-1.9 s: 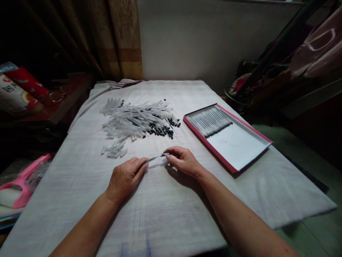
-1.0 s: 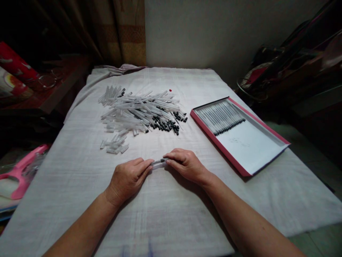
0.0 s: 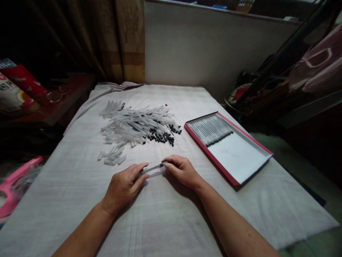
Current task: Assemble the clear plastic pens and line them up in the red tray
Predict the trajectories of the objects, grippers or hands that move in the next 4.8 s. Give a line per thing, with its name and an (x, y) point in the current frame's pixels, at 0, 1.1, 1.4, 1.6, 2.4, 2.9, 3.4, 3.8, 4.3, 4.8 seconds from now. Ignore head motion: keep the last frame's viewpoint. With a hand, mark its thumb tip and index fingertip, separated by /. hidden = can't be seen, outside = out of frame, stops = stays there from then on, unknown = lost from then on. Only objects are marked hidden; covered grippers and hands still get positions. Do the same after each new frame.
clear plastic pen: (153, 168) (201, 126) (202, 131) (202, 132) (197, 135) stops
clear plastic pen: hidden hidden hidden hidden hidden hidden (140, 158) (133, 156) (134, 157) (136, 158)
thin black ink refill: hidden hidden hidden hidden hidden hidden hidden hidden (162, 138) (160, 151)
left hand: (146, 176)/(148, 165) (145, 170)/(147, 166) (145, 170)/(147, 166) (145, 171)/(147, 166) (122, 159)/(127, 165) (121, 159)/(129, 164) (132, 164)/(134, 154) (129, 162)/(131, 156) (130, 163)/(133, 157) (130, 164)/(134, 157)
right hand: (165, 165)/(161, 164) (201, 131)/(201, 133) (203, 134)/(203, 135) (203, 135)/(203, 135) (162, 134)/(163, 134) (144, 135)/(146, 135) (148, 160)/(147, 163) (148, 138)/(148, 137) (166, 139)/(165, 138) (179, 147)/(178, 147)

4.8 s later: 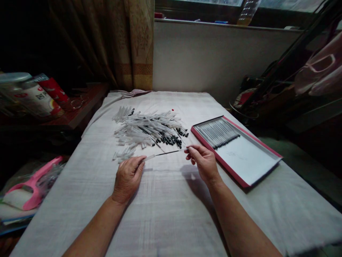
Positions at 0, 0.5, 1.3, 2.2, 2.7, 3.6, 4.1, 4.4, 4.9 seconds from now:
clear plastic pen: (148, 158) (152, 162) (129, 112) (134, 124) (132, 125) (147, 158) (164, 174) (164, 178) (167, 179)
pile of clear pen parts: (150, 130) (150, 130) (148, 132) (149, 142) (150, 152) (153, 146) stops
thin black ink refill: (170, 152) (163, 159) hidden hidden hidden hidden hidden hidden hidden
left hand: (143, 163)/(145, 158) (148, 166)/(151, 161) (128, 115)/(130, 118) (134, 130)/(136, 133) (127, 130)/(130, 131) (147, 161)/(146, 156) (160, 183)/(162, 175) (162, 186)/(164, 177) (163, 187)/(164, 179)
right hand: (189, 148)/(187, 149) (171, 158)/(169, 158) (147, 107)/(147, 109) (147, 127)/(152, 131) (170, 119)/(171, 118) (183, 162)/(179, 162) (182, 171)/(179, 169) (182, 173)/(178, 172) (177, 178)/(173, 176)

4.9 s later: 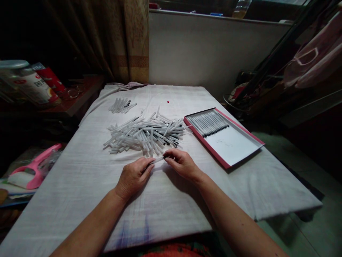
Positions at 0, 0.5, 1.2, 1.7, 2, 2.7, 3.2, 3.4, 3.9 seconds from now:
left hand: (153, 166)/(155, 161) (154, 168)/(157, 162) (153, 168)/(156, 162) (153, 167)/(156, 162) (153, 167)/(156, 162) (153, 167)/(156, 162) (153, 167)/(158, 162) (153, 167)/(157, 162) (149, 160)/(151, 152)
right hand: (166, 159)/(162, 158) (164, 158)/(168, 166) (167, 162)/(165, 160) (167, 160)/(166, 161) (167, 160)/(166, 160) (166, 163)/(164, 159) (166, 159)/(169, 167) (165, 160)/(167, 165) (164, 158)/(164, 161)

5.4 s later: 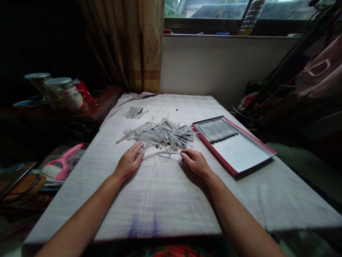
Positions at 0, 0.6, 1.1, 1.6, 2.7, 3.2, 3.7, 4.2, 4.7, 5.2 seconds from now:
clear plastic pen: (172, 156) (172, 157) (169, 153) (168, 154) (170, 163) (169, 162) (212, 123) (207, 133) (204, 131) (202, 133)
clear pen cap: hidden (143, 150) (152, 154) (153, 155) (163, 164) (162, 163) (206, 118) hidden hidden hidden
left hand: (142, 154)/(143, 145) (146, 151)/(144, 151) (153, 156)/(153, 155) (153, 156)/(154, 155) (160, 166)/(164, 164) (160, 165)/(164, 164) (158, 159)/(159, 153) stops
right hand: (181, 154)/(179, 156) (180, 157)/(178, 154) (183, 154)/(180, 152) (182, 155)/(180, 154) (178, 164)/(176, 166) (177, 163)/(174, 167) (216, 129)/(215, 130) (208, 133)/(208, 134) (205, 129)/(203, 128) (181, 136)/(178, 135)

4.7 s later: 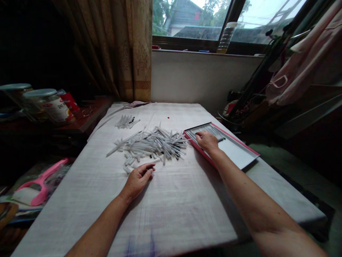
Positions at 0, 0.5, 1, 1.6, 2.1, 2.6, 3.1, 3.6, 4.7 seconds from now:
clear plastic pen: (151, 163) (151, 163) (151, 163) (152, 162) (153, 163) (153, 163) (154, 164) (154, 164) (141, 160)
thin black ink refill: hidden hidden hidden hidden hidden (184, 148) (174, 153) (173, 154) hidden
left hand: (153, 170)/(155, 165) (153, 170)/(155, 166) (148, 167)/(148, 158) (147, 167)/(149, 162) (148, 168)/(150, 163) (150, 169)/(152, 164) (150, 170)/(153, 165) (150, 170)/(153, 165) (140, 164)/(142, 159)
right hand: (196, 136)/(195, 135) (174, 144)/(171, 143) (172, 138)/(171, 138) (181, 155)/(179, 156) (182, 156)/(181, 157) (196, 141)/(196, 142) (188, 143)/(188, 144) (187, 144)/(188, 144) (151, 155)/(148, 156)

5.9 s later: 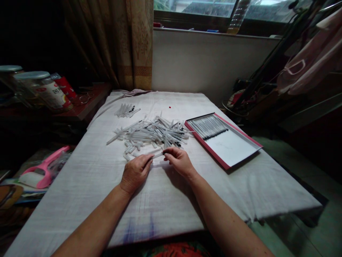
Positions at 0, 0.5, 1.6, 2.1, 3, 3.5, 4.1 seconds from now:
clear plastic pen: (156, 157) (159, 158) (157, 156) (157, 157) (159, 158) (156, 150) (124, 139)
left hand: (151, 161)/(154, 156) (152, 163)/(157, 158) (151, 162)/(155, 157) (152, 162)/(155, 157) (151, 163)/(157, 157) (149, 156)/(150, 153) (126, 144)/(128, 147)
right hand: (164, 154)/(163, 153) (164, 154)/(166, 163) (164, 155)/(164, 157) (164, 157)/(162, 155) (164, 154)/(166, 162) (166, 147)/(166, 155) (140, 149)/(137, 149)

